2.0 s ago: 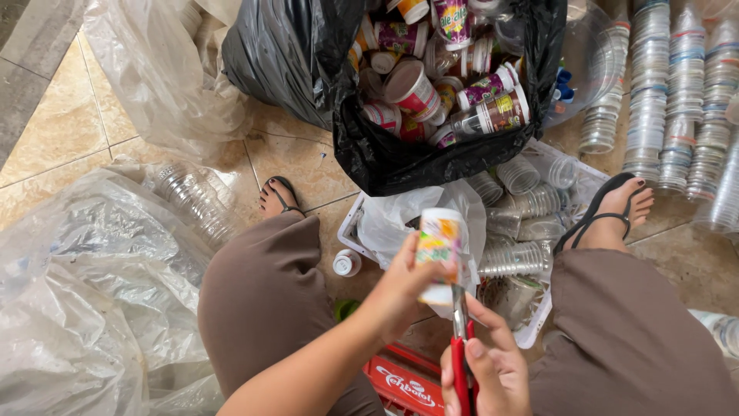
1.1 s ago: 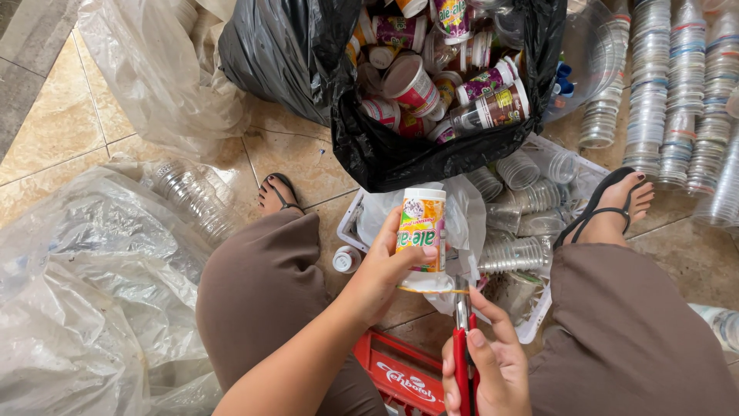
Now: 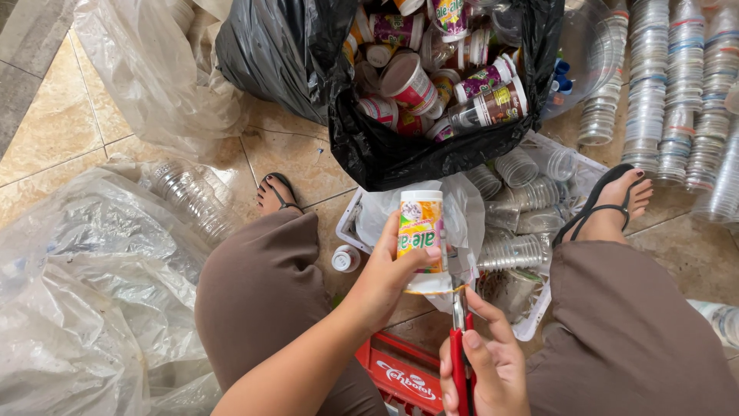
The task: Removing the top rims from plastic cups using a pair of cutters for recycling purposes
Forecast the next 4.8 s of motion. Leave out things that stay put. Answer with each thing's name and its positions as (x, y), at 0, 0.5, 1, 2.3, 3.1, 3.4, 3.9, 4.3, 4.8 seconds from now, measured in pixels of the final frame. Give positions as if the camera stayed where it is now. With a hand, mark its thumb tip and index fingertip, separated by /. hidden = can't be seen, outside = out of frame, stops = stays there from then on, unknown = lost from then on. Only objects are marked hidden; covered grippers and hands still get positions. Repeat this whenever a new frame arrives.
orange-labelled plastic cup: (421, 239) (421, 236) (429, 244) (432, 242) (414, 225) (425, 236) (417, 237) (420, 236) (427, 237)
left hand: (431, 253)/(427, 208) (431, 252)/(422, 206) (439, 258)/(426, 215) (448, 256)/(420, 219) (390, 223)/(405, 197) (406, 237)/(415, 204) (393, 240)/(412, 194) (397, 238)/(416, 192) (415, 242)/(420, 194)
right hand: (472, 337)/(469, 291) (473, 333)/(472, 289) (477, 329)/(475, 286) (465, 330)/(468, 285) (466, 329)/(462, 288) (468, 332)/(464, 288) (455, 335)/(451, 292) (461, 343)/(461, 293) (466, 345)/(465, 293)

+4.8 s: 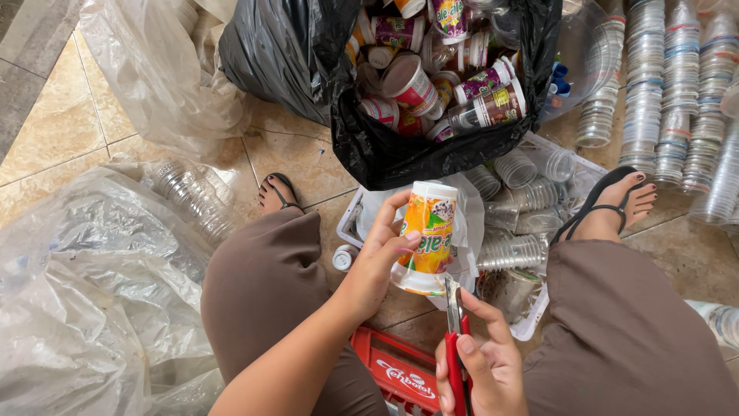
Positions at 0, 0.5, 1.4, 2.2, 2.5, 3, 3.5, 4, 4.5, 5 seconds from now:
orange-labelled plastic cup: (427, 236) (427, 240) (432, 243) (429, 238) (432, 242) (418, 232) (410, 228) (418, 233) stops

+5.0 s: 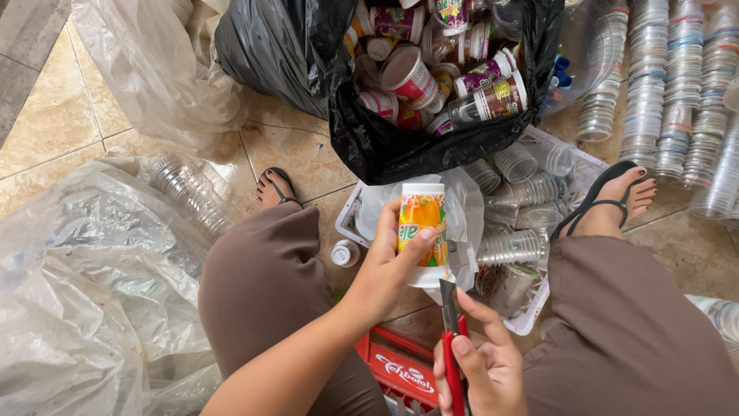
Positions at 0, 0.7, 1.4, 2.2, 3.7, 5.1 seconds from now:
orange-labelled plastic cup: (423, 233) (446, 272) (389, 268) (341, 260) (352, 262) (352, 262)
pair of red cutters: (454, 344) (489, 347) (483, 359) (476, 319) (578, 374) (669, 367)
small white plastic bag: (460, 220) (460, 220) (460, 220) (460, 220) (460, 220) (443, 245)
left hand: (426, 235)/(421, 199) (464, 298)/(435, 229) (385, 261)/(387, 250) (349, 270)/(331, 246) (373, 267)/(367, 252) (432, 213)/(424, 198)
right hand: (460, 343)/(461, 293) (465, 339)/(479, 319) (478, 326)/(477, 313) (466, 287)/(465, 287) (570, 338)/(570, 312) (641, 339)/(640, 311)

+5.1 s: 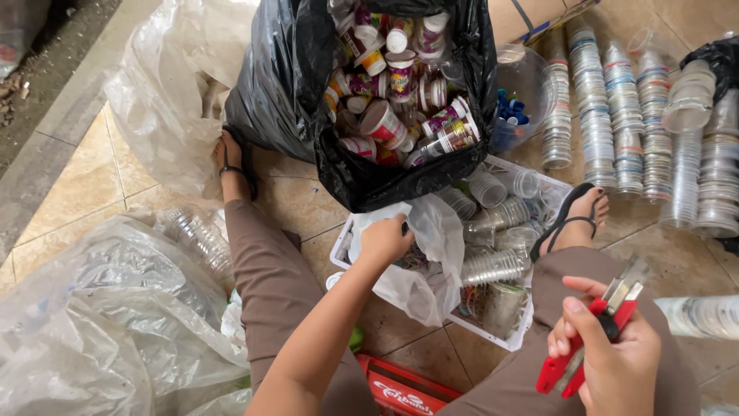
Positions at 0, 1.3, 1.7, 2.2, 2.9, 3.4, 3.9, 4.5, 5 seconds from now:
purple-labelled plastic cup: hidden (377, 45) (413, 110) (484, 317) (471, 326) (464, 331) (443, 305) (427, 299) (422, 307)
pair of red cutters: (597, 329) (608, 337) (583, 306) (543, 341) (528, 349) (531, 357) (540, 348) (533, 345) (533, 342)
left hand: (408, 233)/(400, 221) (383, 49)/(371, 61) (409, 136)/(405, 137) (457, 325)/(457, 290) (459, 358)/(470, 296) (455, 374)/(466, 283) (422, 265)/(459, 266) (410, 254)/(438, 268) (405, 257)/(451, 278)
right hand: (572, 307)/(569, 285) (556, 340)/(558, 318) (548, 301)/(546, 282) (512, 323)/(521, 304) (521, 332)/(507, 304) (517, 358)/(505, 317) (529, 333)/(515, 292) (519, 329)/(506, 297) (518, 328)/(506, 297)

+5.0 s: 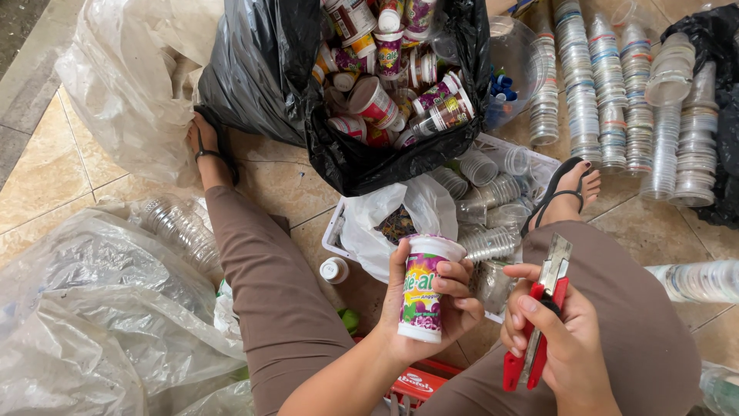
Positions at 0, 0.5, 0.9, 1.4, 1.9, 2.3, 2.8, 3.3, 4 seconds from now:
purple-labelled plastic cup: (426, 289) (464, 299) (452, 306) (415, 283) (400, 266) (402, 202) (365, 177) (353, 171) (340, 169)
pair of red cutters: (539, 315) (532, 312) (519, 309) (509, 306) (498, 315) (525, 306) (536, 307) stops
left hand: (405, 238)/(454, 257) (473, 313)/(456, 258) (464, 308)/(456, 267) (428, 288)/(428, 238) (406, 262)/(414, 236) (415, 187)/(413, 194) (383, 175)/(362, 164) (365, 159)/(350, 157) (351, 154)/(337, 153)
right hand: (524, 303)/(510, 272) (511, 304)/(504, 266) (496, 306)/(492, 265) (489, 298)/(472, 271) (467, 313)/(461, 295) (497, 291)/(492, 274) (511, 294)/(504, 273) stops

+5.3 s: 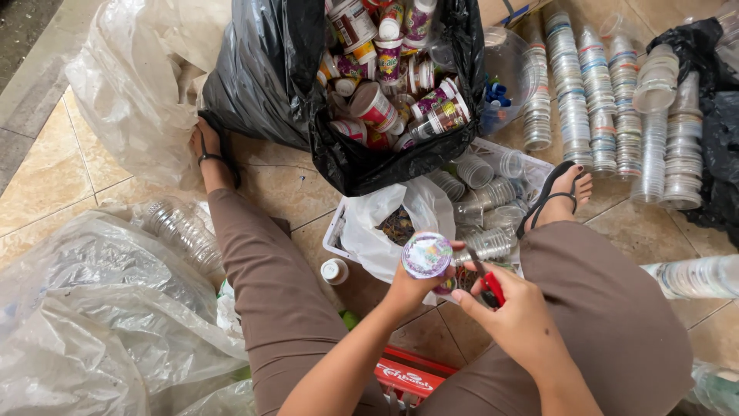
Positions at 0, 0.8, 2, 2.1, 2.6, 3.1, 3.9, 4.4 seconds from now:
purple-labelled plastic cup: (430, 261) (432, 269) (401, 291) (403, 293) (409, 289) (411, 289) (406, 269) (404, 270)
pair of red cutters: (487, 283) (488, 276) (445, 285) (443, 287) (438, 283) (443, 288) (433, 284) (424, 286)
left hand: (451, 273)/(443, 242) (447, 289)/(443, 250) (409, 331)/(419, 278) (410, 330)/(418, 279) (411, 318)/(420, 273) (415, 315)/(425, 272) (418, 269)/(414, 243) (408, 256)/(414, 244)
right hand: (458, 298)/(466, 272) (469, 277)/(473, 259) (444, 282)/(446, 280) (445, 283)/(446, 282) (446, 283)/(452, 285) (447, 285)/(460, 288) (434, 284)/(440, 293) (418, 286)/(423, 302)

